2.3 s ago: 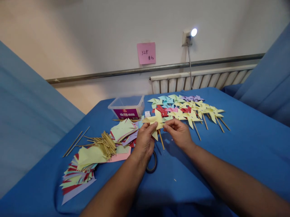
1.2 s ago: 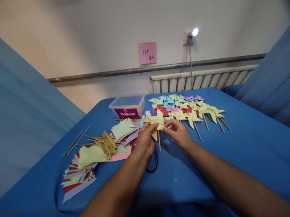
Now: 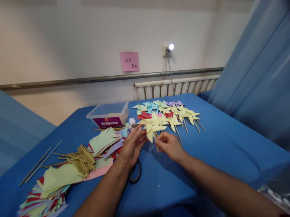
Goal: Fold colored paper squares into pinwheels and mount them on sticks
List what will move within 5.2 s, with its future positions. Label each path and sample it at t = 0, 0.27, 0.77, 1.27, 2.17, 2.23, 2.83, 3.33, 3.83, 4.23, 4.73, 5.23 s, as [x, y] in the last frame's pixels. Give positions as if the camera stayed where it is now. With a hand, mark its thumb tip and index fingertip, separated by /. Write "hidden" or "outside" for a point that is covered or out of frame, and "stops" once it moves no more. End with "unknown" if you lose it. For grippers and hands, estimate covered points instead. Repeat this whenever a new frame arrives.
yellow paper pinwheel on a stick: [153, 126] [185, 120] [186, 121] [187, 124] stops
light green paper square: [103, 140] [103, 140] [103, 140] [103, 140] [108, 139] [107, 139] [105, 139] [99, 134] [140, 126] [143, 130] [143, 129] [141, 126]
left hand: [143, 129]/[144, 126] [142, 129]/[143, 127] [147, 133]/[146, 130] [152, 139]/[151, 136] [110, 149]/[106, 149] [110, 150]/[106, 150] [106, 146]/[101, 152] [96, 135]/[93, 140] [133, 121]/[131, 123] [138, 124]/[137, 126] [143, 128]/[143, 126] [141, 127]/[142, 127]
right hand: [154, 141]/[157, 143] [188, 132]/[189, 135] [192, 132]/[193, 135] [189, 130]/[192, 134] [139, 141]/[143, 146] [139, 141]/[143, 146] [138, 144]/[141, 149] [138, 144]/[141, 149] [153, 122]/[148, 124] [147, 128]/[150, 132] [150, 127]/[153, 133] [148, 128]/[151, 134]

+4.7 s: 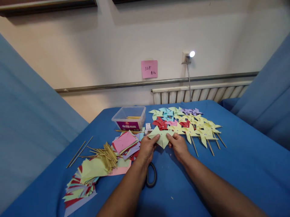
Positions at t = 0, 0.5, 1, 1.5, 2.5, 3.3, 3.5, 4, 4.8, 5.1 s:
light green paper square: [161, 137] [160, 134] [158, 134] [155, 134] [160, 135] [160, 135] [163, 136] [165, 141] [164, 137] [159, 134]
left hand: [161, 135]/[160, 132] [159, 134]/[160, 133] [159, 134]/[158, 131] [156, 133]/[155, 128] [165, 138]/[164, 133] [165, 138]/[164, 132] [164, 139]/[165, 136] [166, 143]/[164, 138] [166, 139]/[165, 140] [158, 135]/[158, 132]
right hand: [167, 134]/[169, 141] [165, 136]/[168, 141] [163, 138]/[165, 143] [166, 142]/[163, 130] [165, 139]/[166, 142] [165, 139]/[166, 142] [168, 136]/[170, 130] [164, 142]/[166, 134] [167, 137]/[168, 131] [168, 140]/[168, 129]

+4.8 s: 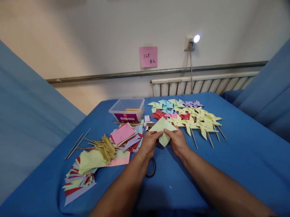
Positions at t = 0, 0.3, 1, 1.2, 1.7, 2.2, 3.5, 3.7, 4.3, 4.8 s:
light green paper square: [163, 130] [157, 127] [158, 127] [158, 128] [159, 127] [161, 131] [161, 128] [157, 126] [159, 127] [161, 127]
left hand: [164, 131]/[164, 133] [156, 128]/[156, 124] [161, 131]/[160, 130] [162, 131]/[161, 131] [163, 132]/[161, 131] [162, 134]/[161, 135] [160, 129]/[159, 126] [154, 127]/[154, 123] [158, 129]/[158, 126] [162, 131]/[160, 126]
right hand: [165, 129]/[167, 124] [166, 132]/[167, 121] [163, 132]/[165, 135] [165, 132]/[166, 135] [165, 132]/[166, 135] [164, 130]/[167, 123] [166, 128]/[168, 124] [165, 131]/[167, 121] [162, 133]/[163, 135] [164, 131]/[166, 136]

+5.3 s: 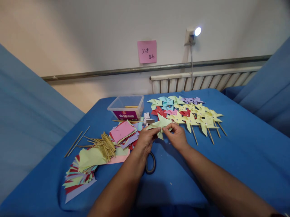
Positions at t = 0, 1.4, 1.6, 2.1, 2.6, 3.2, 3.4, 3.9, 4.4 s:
light green paper square: [161, 125] [162, 135] [165, 127] [166, 126] [162, 126] [156, 125] [156, 125] [159, 124] [160, 125]
right hand: [163, 128]/[166, 132] [161, 134]/[162, 126] [166, 125]/[170, 121] [167, 125]/[172, 122] [167, 125]/[169, 120] [161, 134]/[157, 132] [161, 134]/[159, 132] [162, 130]/[164, 132] [163, 129]/[166, 133]

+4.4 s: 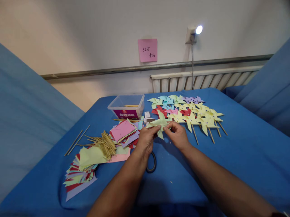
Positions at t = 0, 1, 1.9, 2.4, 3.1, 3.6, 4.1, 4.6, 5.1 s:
light green paper square: [161, 124] [161, 125] [164, 128] [158, 124] [141, 117] [140, 117] [143, 117] [142, 116] [148, 119]
left hand: [163, 126]/[161, 123] [163, 127]/[161, 126] [165, 130]/[161, 134] [157, 126]/[155, 127] [142, 119]/[140, 119] [142, 119]/[140, 118] [144, 119]/[142, 119] [144, 119]/[142, 119] [150, 121]/[147, 121]
right hand: [164, 128]/[167, 131] [165, 126]/[167, 122] [164, 127]/[168, 123] [169, 123]/[169, 121] [151, 128]/[150, 128] [150, 128]/[148, 125] [150, 126]/[151, 126] [154, 135]/[155, 139] [162, 144]/[161, 144]

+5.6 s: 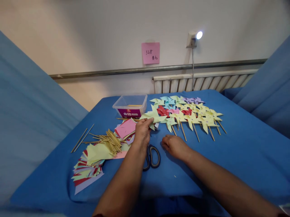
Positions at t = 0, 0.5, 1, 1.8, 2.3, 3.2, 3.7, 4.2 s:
light green paper square: [154, 117] [154, 117] [155, 117] [166, 122] [166, 122] [167, 122] [167, 122] [169, 121]
left hand: [155, 118]/[153, 118] [155, 119]/[153, 120] [156, 119]/[155, 119] [168, 125]/[168, 127] [168, 126]/[168, 127] stops
right hand: [164, 144]/[164, 147] [165, 143]/[165, 145] [165, 140]/[164, 142] [171, 126]/[170, 126] [171, 126]/[170, 126] [171, 126]/[170, 127] [171, 125]/[171, 126] [170, 126]/[169, 124]

